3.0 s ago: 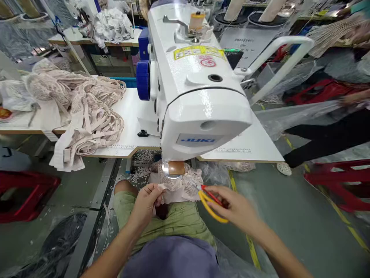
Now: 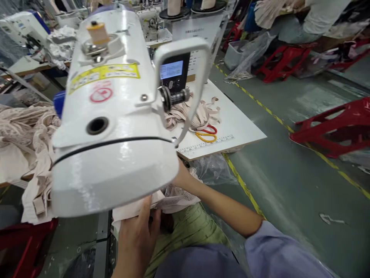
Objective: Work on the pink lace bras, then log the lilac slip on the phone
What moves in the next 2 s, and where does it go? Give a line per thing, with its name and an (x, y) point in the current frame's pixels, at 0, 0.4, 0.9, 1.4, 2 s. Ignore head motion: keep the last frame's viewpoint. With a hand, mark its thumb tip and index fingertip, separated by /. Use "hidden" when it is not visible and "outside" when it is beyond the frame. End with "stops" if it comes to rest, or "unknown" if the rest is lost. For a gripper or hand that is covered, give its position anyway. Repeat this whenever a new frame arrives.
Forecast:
pink lace bra: (165, 202) (164, 199) (170, 197) (173, 193) (194, 203)
left hand: (157, 210)/(151, 188) (157, 209)/(152, 189) (162, 207)/(158, 186) (160, 208)/(140, 188) (187, 249)/(187, 227)
right hand: (154, 165)/(155, 163) (168, 162)/(166, 161) (170, 179)/(170, 178) (162, 197)/(170, 184) (199, 215)/(196, 223)

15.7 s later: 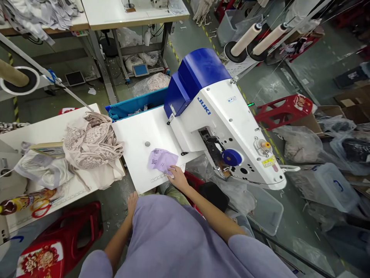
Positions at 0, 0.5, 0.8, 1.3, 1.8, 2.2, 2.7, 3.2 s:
black smartphone: hidden hidden (97, 201) (192, 184) (205, 188) (205, 189) (200, 195) (160, 192)
right hand: (169, 176)/(168, 170) (192, 194)/(190, 193) (178, 198)/(175, 193) (196, 190)/(200, 177) (210, 195)/(213, 183) (216, 199)/(215, 185) (206, 182)/(208, 172) (169, 171)/(170, 164)

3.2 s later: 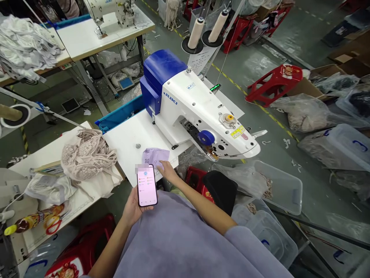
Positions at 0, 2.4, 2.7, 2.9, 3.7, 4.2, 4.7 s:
lilac paper slip: (156, 157) hidden (170, 162) (171, 170) (180, 170) (178, 170) (178, 172)
black smartphone: (147, 185) (154, 185) (154, 183) (154, 184) (161, 182) stops
left hand: (138, 187)/(146, 182) (143, 186)/(149, 177) (142, 184)/(148, 176) (143, 184)/(149, 176) (155, 190)/(154, 174) (156, 185)/(154, 169) (155, 185)/(155, 169)

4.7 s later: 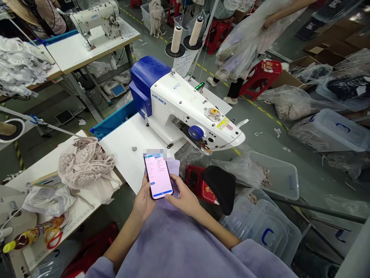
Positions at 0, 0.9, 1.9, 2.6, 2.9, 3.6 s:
lilac paper slip: (172, 168) (174, 164) (182, 151) (186, 154) (187, 155) (204, 162)
black smartphone: (158, 176) (160, 172) (179, 183) (184, 184) (183, 183) (184, 180)
left hand: (150, 180)/(150, 167) (151, 176)/(153, 165) (173, 176)/(181, 176) (175, 175)/(189, 176) (174, 174)/(187, 174) (175, 173)/(185, 173)
right hand: (166, 195)/(168, 175) (167, 190)/(169, 173) (188, 162)/(186, 160) (195, 171)/(190, 163) (193, 177)/(188, 168) (183, 202)/(197, 168)

